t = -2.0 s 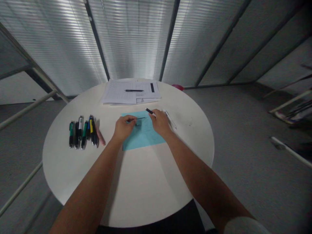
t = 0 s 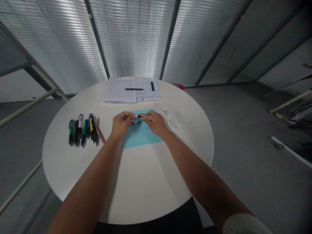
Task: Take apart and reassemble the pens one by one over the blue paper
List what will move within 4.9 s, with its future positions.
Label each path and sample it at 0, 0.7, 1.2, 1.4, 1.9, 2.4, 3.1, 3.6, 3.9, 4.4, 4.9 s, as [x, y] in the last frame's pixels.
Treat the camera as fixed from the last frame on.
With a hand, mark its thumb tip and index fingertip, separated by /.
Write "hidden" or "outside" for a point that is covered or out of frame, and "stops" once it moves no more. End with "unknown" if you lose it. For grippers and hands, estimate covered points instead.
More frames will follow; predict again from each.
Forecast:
white pen with black grip: [143, 117] [142, 118] [143, 118] [143, 117] [149, 114] [147, 118] [147, 115] [145, 116] [143, 117] stops
thin ink refill: [138, 122] [138, 122] [138, 122] [138, 122] [138, 122] [139, 122] [137, 114] [130, 113] [127, 112] [123, 111] [131, 113]
left hand: [134, 116]/[134, 116] [136, 117]/[137, 118] [137, 117]/[135, 115] [137, 117]/[136, 116] [133, 119]/[136, 117] [134, 120]/[137, 119] [134, 119]/[137, 119] [132, 112]/[134, 115] [129, 111]/[132, 114] [125, 110]/[127, 112] [135, 115]/[136, 119]
right hand: [141, 118]/[138, 114] [140, 119]/[137, 115] [140, 118]/[137, 115] [141, 118]/[138, 114] [147, 115]/[147, 111] [145, 120]/[145, 119] [144, 116]/[145, 115] [141, 118]/[141, 116] [141, 117]/[138, 115] [144, 117]/[137, 113] [142, 119]/[137, 115]

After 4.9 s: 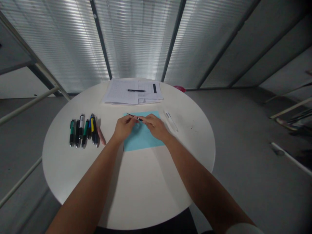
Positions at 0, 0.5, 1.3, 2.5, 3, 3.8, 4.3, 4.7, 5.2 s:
white pen with black grip: [143, 120] [155, 112] [151, 115] [148, 117] [148, 119] [147, 119] [148, 120] [146, 121] [145, 121]
left hand: [137, 117]/[138, 121] [139, 124]/[142, 122] [141, 128]/[144, 123] [137, 121]/[138, 122] [133, 116]/[132, 114] [135, 117]/[135, 116] [135, 117]/[135, 116] [135, 118]/[135, 117] [138, 120]/[138, 121]
right hand: [144, 121]/[138, 117] [154, 112]/[151, 107] [148, 114]/[147, 113] [145, 117]/[143, 116] [145, 118]/[142, 117] [144, 119]/[141, 117] [144, 119]/[141, 117] [143, 121]/[140, 118] [142, 122]/[139, 119]

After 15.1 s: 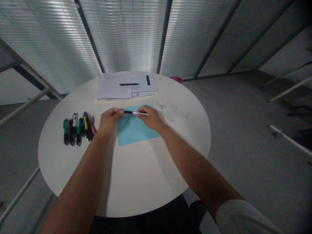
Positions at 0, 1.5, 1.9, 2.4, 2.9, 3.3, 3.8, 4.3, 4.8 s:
white pen with black grip: [134, 113] [139, 110] [138, 109] [138, 106] [139, 113] [137, 109] [138, 113] [140, 105] [146, 98]
left hand: [124, 111]/[124, 112] [131, 116]/[129, 116] [130, 116]/[129, 117] [130, 116]/[129, 117] [132, 117]/[130, 117] [129, 114]/[129, 115] [129, 114]/[128, 114] [128, 114]/[127, 112] [128, 116]/[129, 115]
right hand: [136, 114]/[137, 114] [145, 100]/[148, 102] [145, 101]/[151, 101] [143, 106]/[148, 98] [143, 109]/[141, 107] [147, 111]/[141, 108] [141, 113]/[140, 111] [142, 108]/[142, 107] [147, 102]/[145, 103]

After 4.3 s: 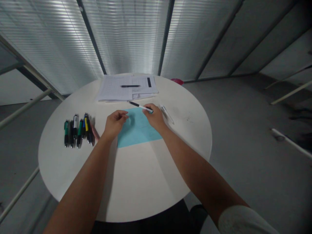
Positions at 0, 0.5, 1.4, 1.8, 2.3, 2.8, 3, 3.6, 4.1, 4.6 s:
white pen with black grip: [141, 107] [147, 100] [152, 105] [153, 105] [156, 106] [159, 106] [161, 111] stops
left hand: [129, 116]/[128, 114] [129, 118]/[130, 116] [129, 119]/[131, 118] [130, 119]/[132, 118] [130, 119]/[132, 118] [130, 119]/[132, 118] [126, 118]/[129, 115] [113, 118]/[110, 117] [108, 120]/[109, 116] [104, 120]/[104, 116]
right hand: [143, 110]/[143, 109] [149, 104]/[147, 105] [149, 105]/[148, 101] [158, 111]/[153, 102] [161, 110]/[155, 104] [157, 112]/[153, 110] [148, 114]/[143, 114] [147, 116]/[142, 117] stops

